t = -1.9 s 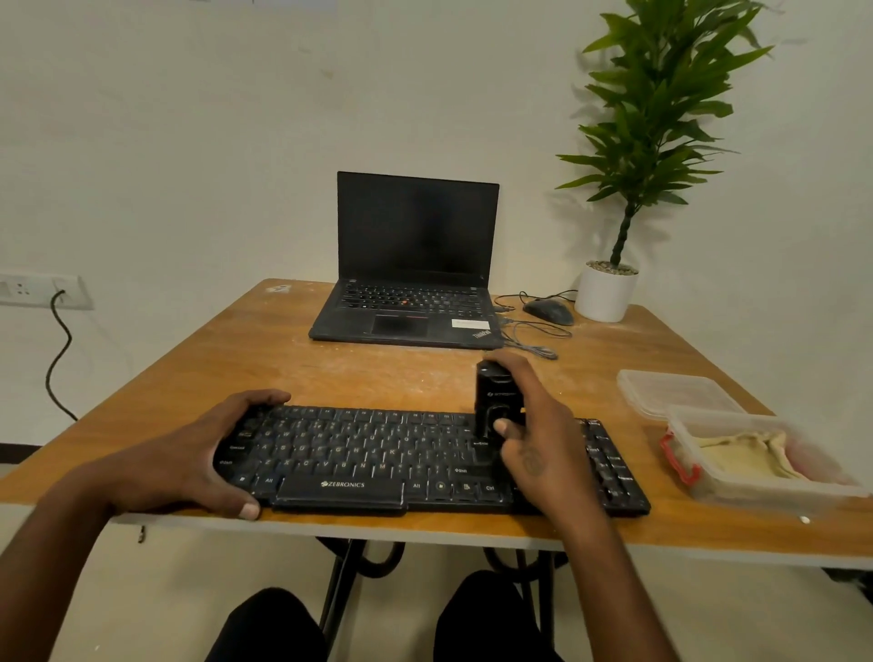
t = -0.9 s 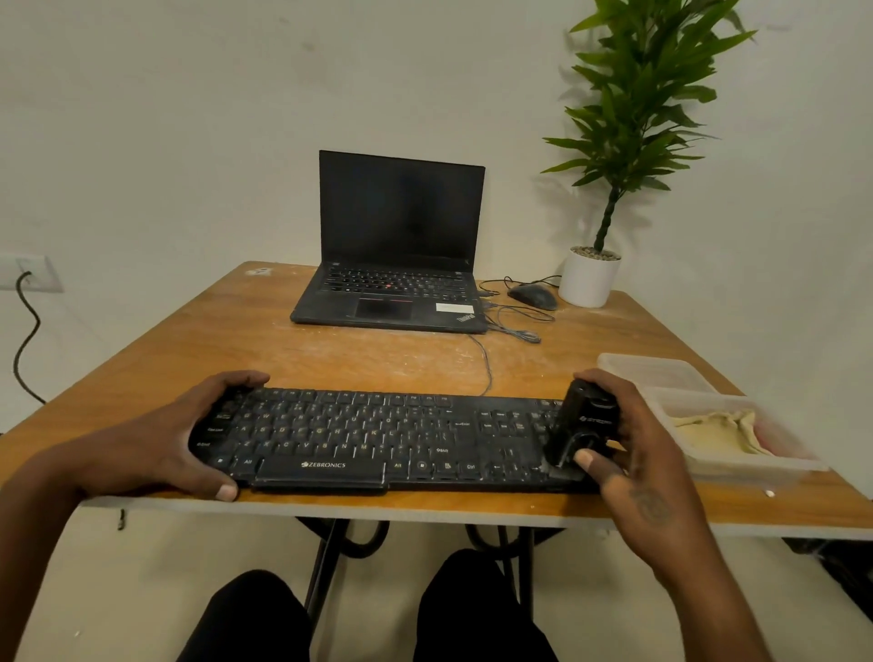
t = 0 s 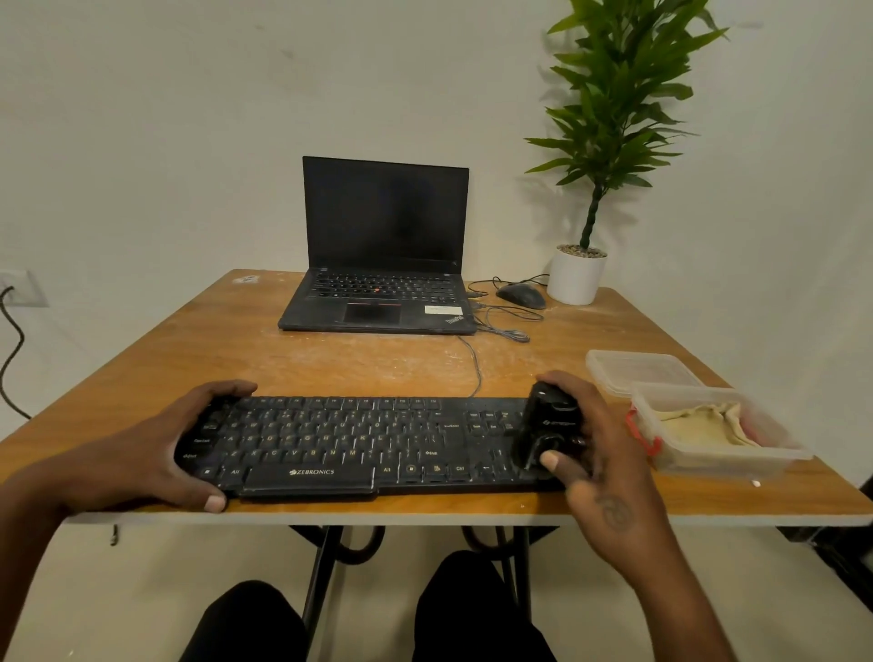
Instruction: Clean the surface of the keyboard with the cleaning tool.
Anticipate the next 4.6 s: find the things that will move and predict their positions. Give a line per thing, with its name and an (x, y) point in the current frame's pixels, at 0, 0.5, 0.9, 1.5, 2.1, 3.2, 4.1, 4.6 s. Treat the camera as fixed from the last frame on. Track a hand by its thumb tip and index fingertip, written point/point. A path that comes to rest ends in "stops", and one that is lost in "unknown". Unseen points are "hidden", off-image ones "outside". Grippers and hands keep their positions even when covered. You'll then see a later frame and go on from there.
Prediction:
black keyboard cleaning brush: (548, 427) (549, 430) (608, 416) (602, 406) (600, 401) (585, 390) (540, 380) (527, 373)
right hand: (555, 467)/(541, 384) (561, 467)/(543, 386) (610, 455)/(605, 370) (607, 446)/(601, 362) (602, 436)/(602, 356) (592, 424)/(585, 343) (550, 411)/(531, 333) (540, 398)/(517, 326)

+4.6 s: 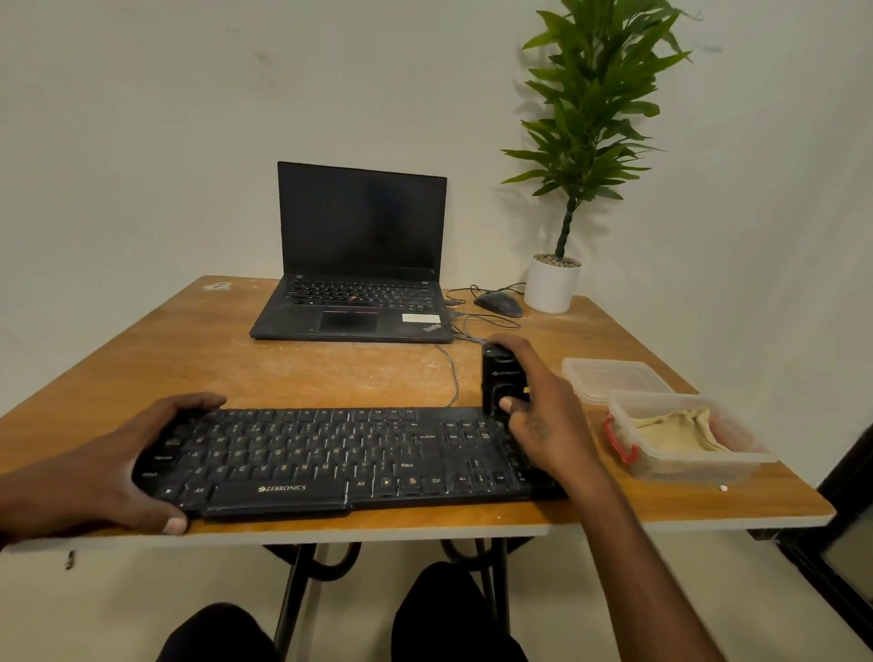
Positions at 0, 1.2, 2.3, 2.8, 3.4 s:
black keyboard cleaning brush: (503, 382) (565, 408) (527, 376) (539, 375) (568, 414)
right hand: (517, 408)/(494, 336) (568, 435)/(561, 365) (534, 402)/(514, 332) (543, 401)/(531, 333) (573, 446)/(566, 372)

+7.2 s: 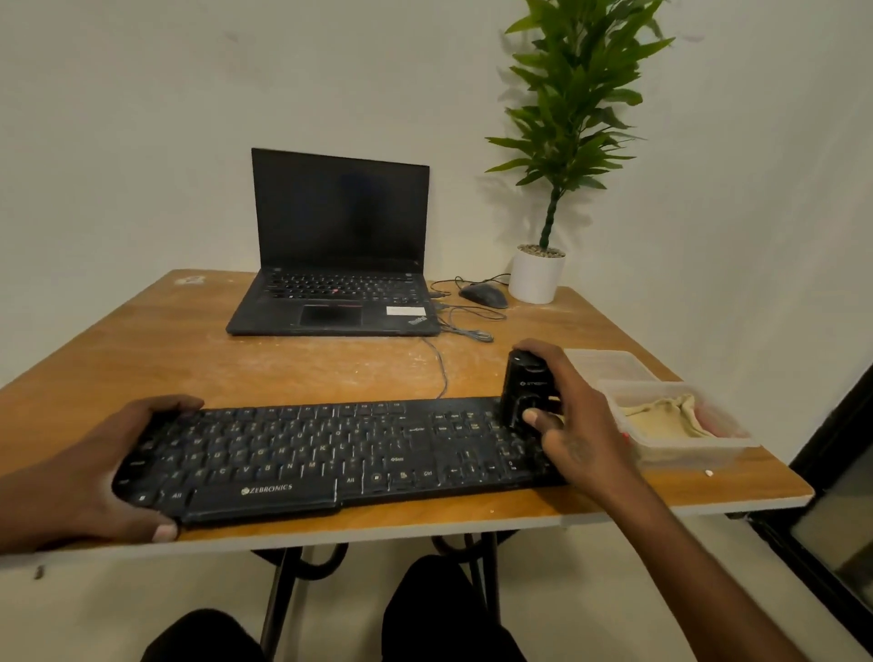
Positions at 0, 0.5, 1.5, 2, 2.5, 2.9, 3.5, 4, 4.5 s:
black keyboard cleaning brush: (527, 392) (499, 383) (481, 362) (513, 421) (502, 382) (496, 393) (504, 431) (471, 363) (493, 411)
left hand: (142, 579)/(196, 431) (153, 547)/(200, 412) (146, 555)/(197, 409) (150, 559)/(199, 412) (143, 550)/(193, 409) (167, 543)/(202, 401) (159, 544)/(201, 396) (159, 544)/(201, 395) (155, 550)/(199, 402)
right hand: (533, 414)/(518, 346) (506, 408)/(488, 336) (492, 390)/(468, 320) (520, 454)/(504, 377) (506, 407)/(492, 337) (505, 421)/(486, 349) (509, 466)/(495, 389) (476, 389)/(461, 321) (501, 441)/(486, 366)

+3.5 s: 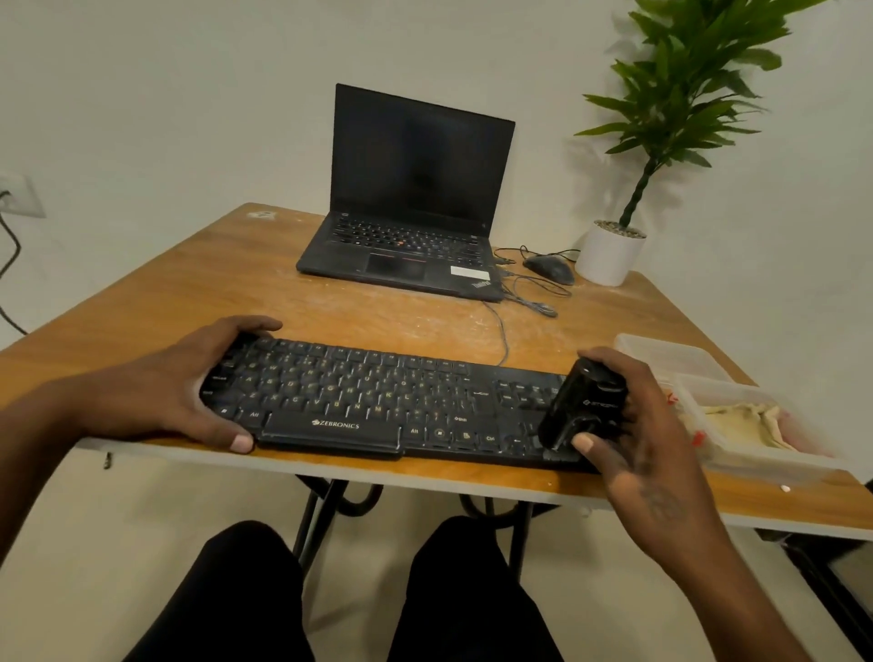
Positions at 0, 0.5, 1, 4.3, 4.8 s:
black keyboard cleaning brush: (582, 405) (548, 332) (569, 384) (570, 342) (586, 389)
right hand: (579, 442)/(583, 360) (548, 360)/(547, 286) (570, 416)/(572, 336) (561, 363)/(574, 287) (577, 425)/(590, 331)

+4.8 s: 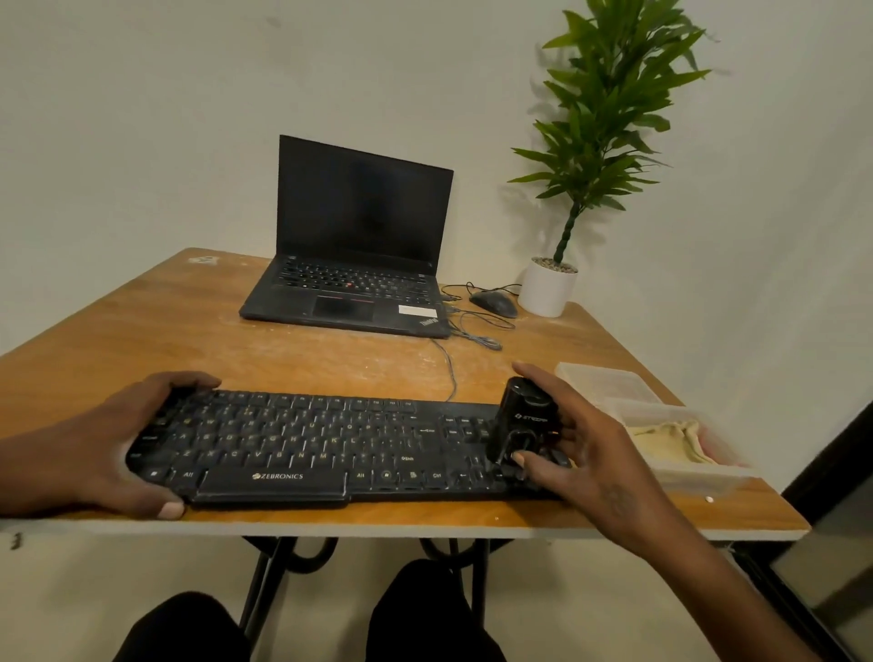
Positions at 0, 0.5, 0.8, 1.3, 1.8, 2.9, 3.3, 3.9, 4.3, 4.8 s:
black keyboard cleaning brush: (522, 422) (498, 389) (503, 417) (492, 394) (471, 371) (467, 417) (459, 373) (475, 413) (459, 373) (438, 375)
left hand: (161, 518)/(194, 388) (160, 521)/(220, 387) (173, 523)/(218, 387) (166, 519)/(214, 381) (161, 524)/(213, 384) (166, 519)/(214, 382) (160, 526)/(214, 388) (156, 528)/(212, 386) (166, 524)/(216, 384) (169, 526)/(218, 382)
right hand: (518, 457)/(521, 367) (493, 412)/(498, 336) (498, 451)/(498, 370) (488, 420)/(492, 344) (466, 392)/(467, 321) (465, 442)/(460, 363) (454, 393)/(451, 322) (471, 439)/(468, 361) (455, 393)/(456, 320) (433, 396)/(430, 323)

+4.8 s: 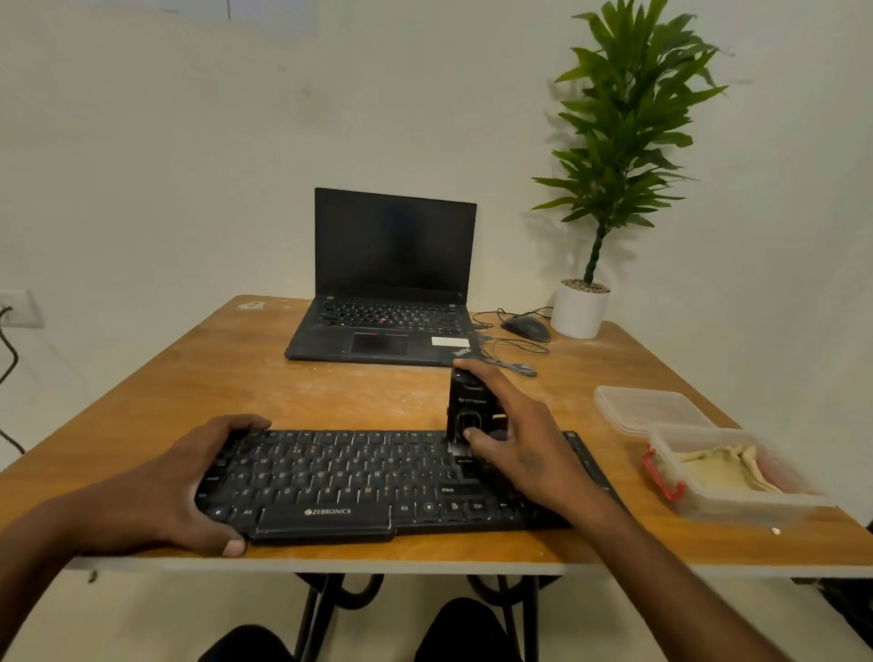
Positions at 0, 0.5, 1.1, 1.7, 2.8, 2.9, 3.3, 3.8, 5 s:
black keyboard cleaning brush: (472, 408) (476, 463) (449, 406) (439, 401) (434, 438) (437, 464) (417, 401) (420, 462) (387, 397)
right hand: (468, 429)/(460, 358) (473, 499)/(461, 416) (446, 427)/(436, 356) (436, 422)/(426, 353) (434, 467)/(422, 388) (435, 499)/(424, 415) (415, 421)/(404, 351) (421, 495)/(410, 412) (384, 416)/(372, 345)

